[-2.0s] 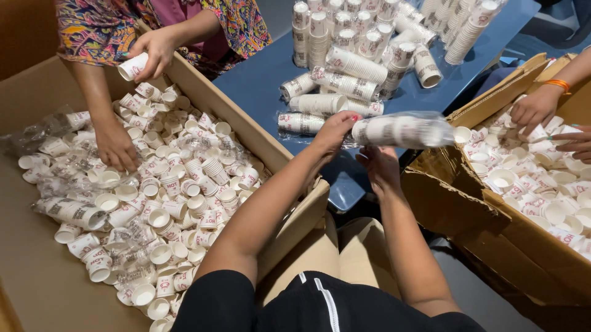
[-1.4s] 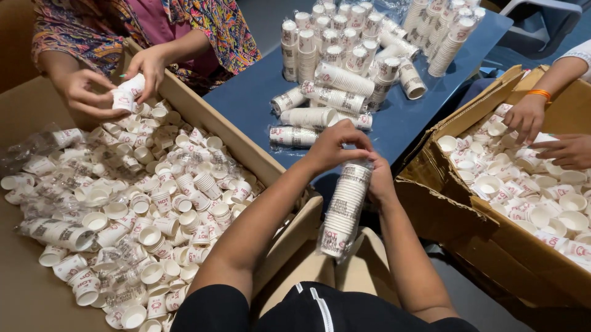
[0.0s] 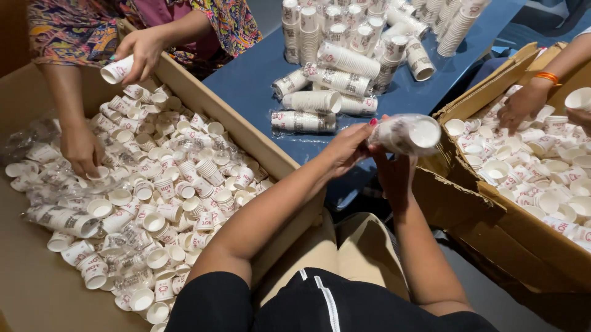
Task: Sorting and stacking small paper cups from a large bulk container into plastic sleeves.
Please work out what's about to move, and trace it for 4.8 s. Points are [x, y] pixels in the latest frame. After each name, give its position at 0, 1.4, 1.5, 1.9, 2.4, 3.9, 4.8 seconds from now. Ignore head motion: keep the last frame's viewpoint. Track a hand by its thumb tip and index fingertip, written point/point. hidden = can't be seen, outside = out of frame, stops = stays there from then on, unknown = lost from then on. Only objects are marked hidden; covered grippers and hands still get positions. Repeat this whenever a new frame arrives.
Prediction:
plastic sleeve of stacked paper cups: [404, 135] [348, 108] stops
short stack of white paper cups: hidden hidden hidden hidden [106, 206] [119, 210] [110, 216]
left hand: [370, 123]/[382, 129] [179, 260]/[152, 217] [184, 281]/[170, 238] [153, 272]/[154, 256] [106, 208]/[82, 206] [147, 218]/[88, 195] [137, 216]/[116, 201]
right hand: [370, 145]/[383, 127] [332, 159]/[349, 139] [332, 159]/[350, 139] [337, 159]/[354, 139] [196, 208]/[185, 191] [93, 196]/[108, 208] [122, 195]/[119, 196]

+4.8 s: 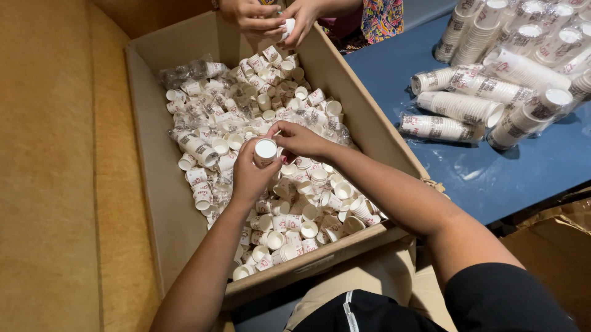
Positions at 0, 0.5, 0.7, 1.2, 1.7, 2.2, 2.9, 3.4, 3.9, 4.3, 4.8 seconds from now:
short stack of white paper cups: [265, 153] [282, 155] [282, 155] [272, 153] [278, 152] [279, 153] [270, 142] [287, 152] [269, 153] [282, 159] [280, 153]
small white paper cup: hidden hidden hidden hidden hidden hidden hidden hidden [305, 134] [292, 140] hidden
left hand: [283, 161]/[272, 142] [299, 162]/[287, 144] [302, 163]/[288, 147] [287, 157]/[275, 143] [295, 157]/[278, 145] [296, 158]/[280, 145] [289, 159]/[276, 130] [297, 162]/[293, 142] [282, 162]/[271, 143] [293, 168]/[284, 144] [294, 167]/[281, 141]
right hand: [272, 140]/[268, 139] [320, 200]/[321, 189] [316, 197]/[317, 189] [318, 159]/[314, 143] [330, 170]/[310, 156] [319, 163]/[319, 151] [286, 125]/[272, 123] [322, 192]/[311, 178] [304, 152]/[304, 136] [294, 134]/[279, 136] [280, 151]/[268, 146]

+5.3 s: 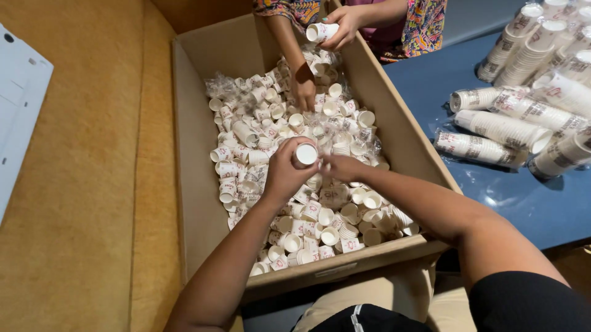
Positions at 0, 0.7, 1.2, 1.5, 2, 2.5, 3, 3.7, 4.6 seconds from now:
short stack of white paper cups: [305, 156] [309, 159] [305, 155] [304, 150] [305, 151] [299, 140] [310, 143] [306, 148] [310, 153]
small white paper cup: hidden hidden hidden [342, 121] [312, 147] hidden hidden hidden hidden
left hand: [317, 159]/[308, 143] [317, 170]/[311, 149] [319, 164]/[309, 146] [318, 160]/[304, 141] [325, 166]/[311, 129] [316, 151]/[303, 133] [324, 155]/[312, 133] [321, 163]/[309, 132] [322, 163]/[314, 145]
right hand: [318, 172]/[318, 158] [338, 198]/[330, 183] [349, 156]/[341, 133] [337, 127]/[335, 112] [310, 152]/[303, 145] [322, 160]/[324, 158] [367, 198]/[361, 188] [307, 160]/[324, 142] [353, 159]/[351, 133]

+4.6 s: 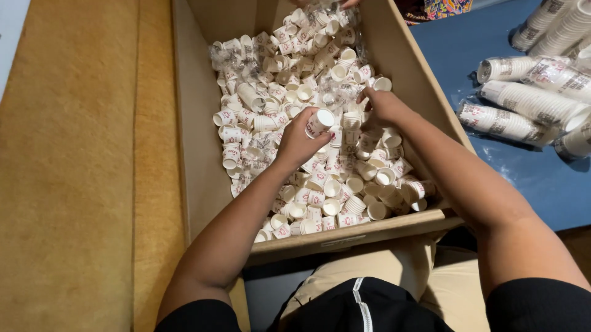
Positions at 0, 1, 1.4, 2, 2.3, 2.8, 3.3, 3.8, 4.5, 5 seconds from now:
short stack of white paper cups: [319, 123] [323, 125] [324, 124] [326, 112] [328, 123] [328, 124] [326, 124] [321, 123] [336, 128] [315, 124]
small white paper cup: hidden hidden hidden hidden hidden hidden [356, 107] [329, 115] hidden hidden
left hand: [332, 134]/[324, 115] [331, 135]/[325, 105] [333, 136]/[324, 104] [335, 125]/[323, 97] [334, 134]/[326, 106] [332, 137]/[326, 112] [331, 136]/[323, 112] [342, 140]/[322, 104] [343, 144]/[338, 115] [332, 129]/[328, 113]
right hand: [363, 133]/[363, 105] [338, 101]/[340, 91] [347, 100]/[330, 97] [341, 165]/[341, 155] [366, 188]/[346, 176] [356, 146]/[355, 124] [351, 122]/[350, 95] [331, 124]/[320, 96] [355, 129]/[350, 115] [350, 168]/[323, 132]

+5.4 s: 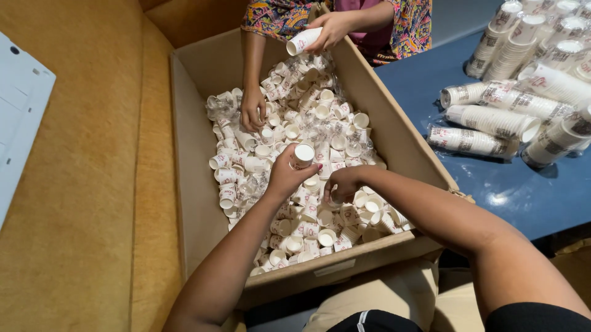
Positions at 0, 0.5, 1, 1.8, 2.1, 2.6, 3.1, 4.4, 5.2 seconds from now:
short stack of white paper cups: [301, 157] [302, 158] [305, 163] [314, 158] [313, 159] [311, 156] [316, 161] [309, 151] [318, 151]
small white paper cup: hidden [342, 136] [317, 150] hidden hidden hidden hidden hidden hidden
small white paper cup: hidden hidden hidden hidden hidden [356, 114] [321, 155] hidden hidden
left hand: [319, 165]/[310, 152] [318, 165]/[305, 153] [320, 177]/[308, 158] [331, 169]/[319, 153] [330, 169]/[318, 153] [324, 168]/[311, 154] [337, 177]/[319, 149] [324, 162]/[309, 150] [333, 167]/[315, 144]
right hand: [337, 203]/[327, 201] [336, 144]/[335, 124] [312, 158]/[308, 137] [344, 195]/[338, 186] [357, 184]/[351, 178] [345, 120]/[352, 109] [321, 158]/[318, 147] [361, 97]/[350, 104] [326, 122]/[332, 116]

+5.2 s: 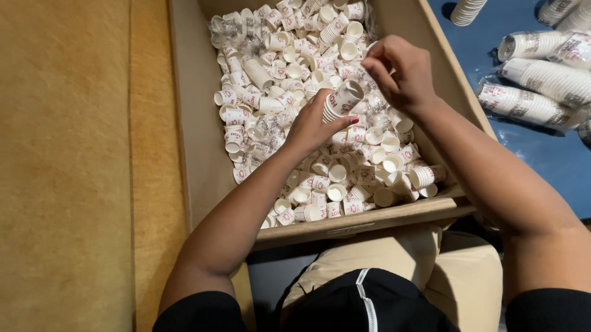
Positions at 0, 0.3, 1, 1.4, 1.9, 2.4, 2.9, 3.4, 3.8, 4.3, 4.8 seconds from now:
short stack of white paper cups: [342, 101] [337, 93] [348, 105] [331, 97] [334, 100] [328, 101] [347, 114] [351, 109] [339, 97] [338, 102] [338, 92]
small white paper cup: hidden hidden hidden hidden [356, 54] [368, 68] [354, 110] hidden hidden hidden hidden
small white paper cup: hidden hidden hidden hidden hidden hidden hidden hidden [374, 78] [375, 54] hidden
left hand: [356, 122]/[338, 93] [350, 116]/[334, 87] [359, 125]/[345, 92] [342, 117]/[328, 87] [348, 118]/[331, 78] [340, 119]/[325, 88] [326, 125]/[344, 94] [363, 128]/[344, 97] [355, 117]/[335, 90] [350, 118]/[335, 88] [355, 112]/[335, 78]
right hand: [360, 65]/[367, 58] [351, 77]/[346, 67] [366, 134]/[371, 134] [372, 87]/[370, 64] [358, 61]/[359, 46] [362, 78]/[345, 54] [341, 127]/[330, 65] [366, 156]/[371, 148] [363, 93]/[369, 70] [364, 78]/[364, 54] [362, 81]/[361, 78]

